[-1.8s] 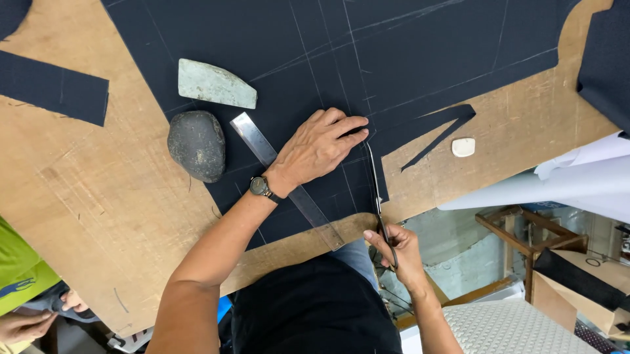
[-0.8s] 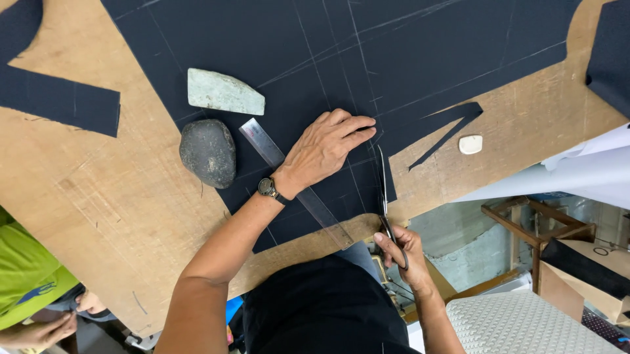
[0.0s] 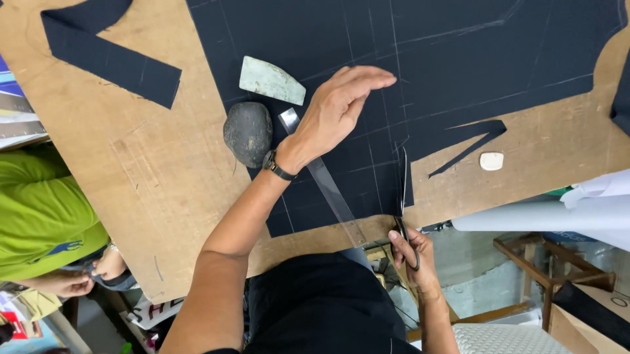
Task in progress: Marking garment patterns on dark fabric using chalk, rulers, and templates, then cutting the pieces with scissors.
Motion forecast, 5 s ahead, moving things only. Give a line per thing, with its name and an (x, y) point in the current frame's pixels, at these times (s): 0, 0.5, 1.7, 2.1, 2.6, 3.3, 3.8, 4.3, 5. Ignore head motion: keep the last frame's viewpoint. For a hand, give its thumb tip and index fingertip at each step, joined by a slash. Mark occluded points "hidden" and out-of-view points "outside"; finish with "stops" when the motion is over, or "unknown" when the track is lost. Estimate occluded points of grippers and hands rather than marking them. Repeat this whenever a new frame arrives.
tailor's scissors: (403, 211) (398, 214) (395, 194) (393, 192) (388, 190) (384, 191) (386, 189) (385, 186) (385, 183)
left hand: (366, 91)/(393, 79) (392, 128)/(409, 133) (389, 129)/(409, 126) stops
right hand: (389, 233)/(399, 257) (383, 235)/(387, 251) (368, 218)/(371, 239) (368, 218)/(366, 241) (359, 218)/(361, 234) (356, 219)/(356, 235) (360, 215)/(357, 231) (352, 216)/(358, 234) (354, 214)/(356, 232)

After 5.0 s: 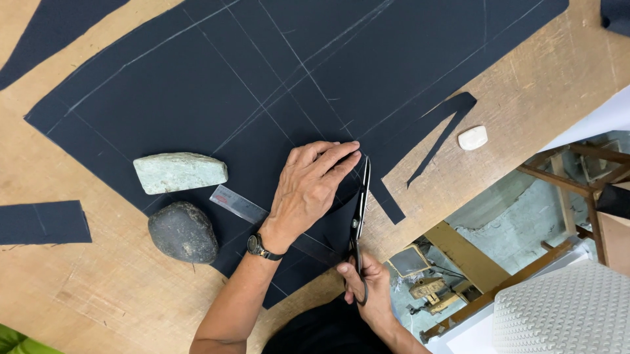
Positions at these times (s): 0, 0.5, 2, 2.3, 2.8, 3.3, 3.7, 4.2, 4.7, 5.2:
tailor's scissors: (356, 226) (406, 228) (440, 57) (454, 99) (454, 99) (454, 99) (454, 99) (445, 61) (430, 23) (446, 119)
clear plastic ruler: (288, 238) hidden (288, 259) (285, 283) (264, 340) outside outside (264, 351) stops
large chalk-marked dark fabric panel: (300, 98) (300, 98) (300, 98) (300, 98) (313, 117) (322, 102) (320, 78) stops
narrow dark fabric strip: (450, 110) (451, 145) (440, 159) stops
left hand: (336, 166)/(357, 153) (339, 167)/(359, 157) (340, 292)/(332, 276) (327, 317)/(317, 310) (314, 346)/outside outside outside (292, 312)/(269, 308) (382, 212)/(374, 198) (389, 217)/(378, 200)
right hand: (340, 262)/(349, 279) (398, 257)/(393, 280) (459, 95)/(483, 76) (423, 172)/(426, 168) (359, 232)/(363, 239) (289, 142)/(295, 145) (385, 142)/(378, 127) (488, 105)/(480, 94) (483, 59)/(486, 50) (503, 121)/(512, 104)

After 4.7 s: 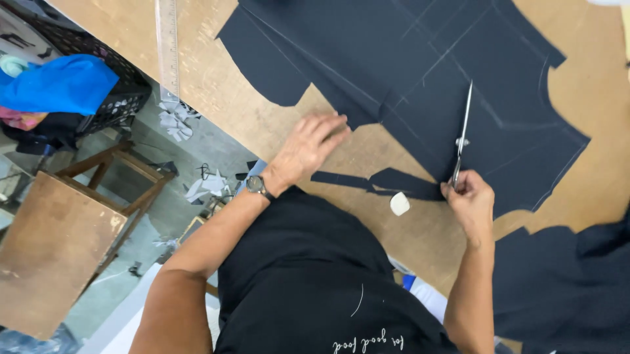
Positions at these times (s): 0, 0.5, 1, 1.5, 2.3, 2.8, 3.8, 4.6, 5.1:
tailor's scissors: (462, 144) (406, 175) (400, 167) (394, 155) (389, 155) (378, 142) (363, 127) (365, 128) (354, 117)
left hand: (338, 140)/(349, 131) (341, 145)/(351, 132) (342, 142)/(351, 127) (342, 142)/(350, 130) (341, 143)/(349, 130) (340, 139)/(350, 127) (342, 141)/(346, 125) (323, 136)/(332, 117) (278, 108)/(280, 95)
right hand: (444, 187)/(451, 186) (420, 208)/(430, 210) (431, 181)/(431, 197) (408, 187)/(422, 188) (399, 192)/(416, 189) (388, 170)/(419, 168) (372, 157)/(401, 161) (373, 158)/(406, 157) (365, 144)/(388, 151)

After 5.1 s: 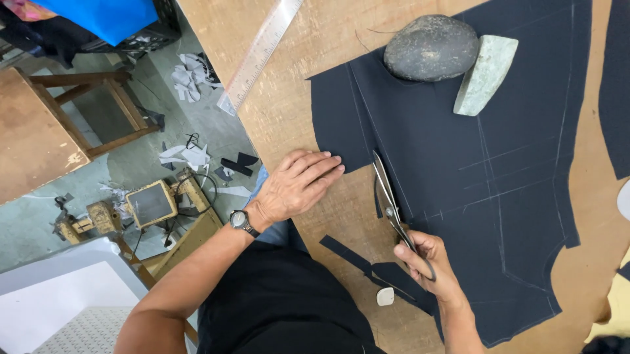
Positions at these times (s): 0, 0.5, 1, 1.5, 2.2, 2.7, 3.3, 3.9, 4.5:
tailor's scissors: (393, 213) (387, 202) (384, 200) (378, 188) (372, 172) (368, 160) (362, 141) (359, 133) (478, 278)
curved dark fabric offcut: (340, 120) (340, 120) (340, 120) (340, 120) (340, 120) (340, 120) (340, 120) (332, 121) (291, 3)
left hand: (331, 176)/(342, 168) (329, 177)/(341, 167) (328, 177)/(340, 166) (325, 177)/(338, 165) (323, 174)/(336, 165) (320, 174)/(335, 164) (319, 173)/(333, 164) (320, 180)/(333, 167) (417, 87)/(451, 25)
right hand: (394, 248)/(412, 265) (383, 236)/(403, 251) (379, 237)/(405, 253) (379, 223)/(398, 244) (371, 206)/(390, 229) (369, 196)/(386, 221) (362, 177)/(383, 204) (350, 174)/(373, 192) (443, 278)/(438, 297)

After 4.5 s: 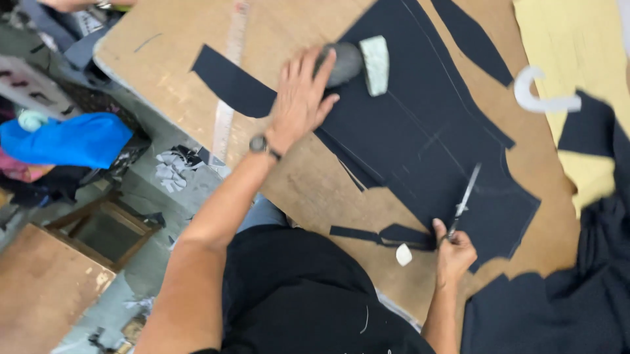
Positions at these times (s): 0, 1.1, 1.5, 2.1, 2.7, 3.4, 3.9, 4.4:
tailor's scissors: (462, 207) (470, 238) stops
dark round stone: (341, 64) (341, 64) (341, 64) (344, 60) (377, 112) (377, 131) stops
pale green stone block: (375, 65) (373, 66) (376, 63) (461, 166) (460, 172) stops
large chalk-marked dark fabric panel: (413, 143) (413, 143) (417, 132) (404, 118) (404, 118) (393, 111) (386, 143) (388, 138)
left hand: (337, 95)/(334, 53) (364, 169)/(348, 167) (359, 135)/(365, 111) (358, 89)/(349, 44) (370, 134)/(391, 83) (369, 86)/(377, 84) (317, 75)/(333, 92) (328, 67)/(355, 78)
right hand: (439, 222)/(444, 239) (378, 81)/(393, 59) (372, 71)/(390, 43) (453, 165)/(477, 154) (480, 112)/(495, 108) (396, 21)/(400, 15) (396, 139)/(393, 141) (409, 108)/(405, 111)

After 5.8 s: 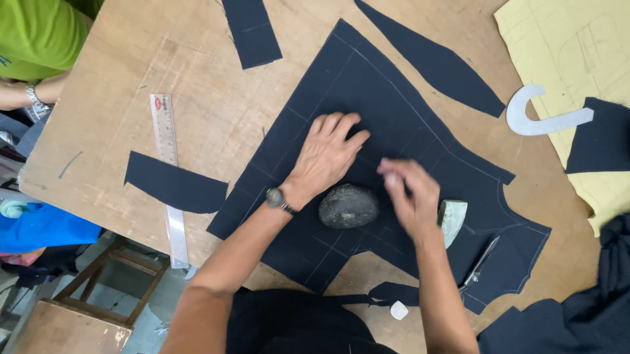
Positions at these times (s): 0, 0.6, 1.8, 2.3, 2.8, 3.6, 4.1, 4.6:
clear plastic ruler: (170, 181) (170, 181) (170, 181) (165, 129) (88, 144) (259, 171) (315, 125) (318, 126)
dark round stone: (348, 206) (340, 205) (377, 176) stops
white tailor's chalk: (399, 311) (399, 311) (399, 311) (399, 311) (404, 308) (397, 271) (417, 199) (383, 75)
left hand: (359, 144)/(366, 134) (370, 138)/(383, 115) (283, 109)/(277, 92) (164, 156)/(167, 133) (95, 160)/(51, 148) (267, 131)/(269, 125) (354, 93)/(364, 76) (373, 127)/(358, 95)
right hand: (385, 174)/(379, 164) (337, 219)/(352, 186) (375, 201)/(413, 170) (501, 308)/(497, 304) (397, 320)/(412, 313) (390, 283)/(391, 277) (419, 198)/(412, 198) (373, 66)/(372, 66)

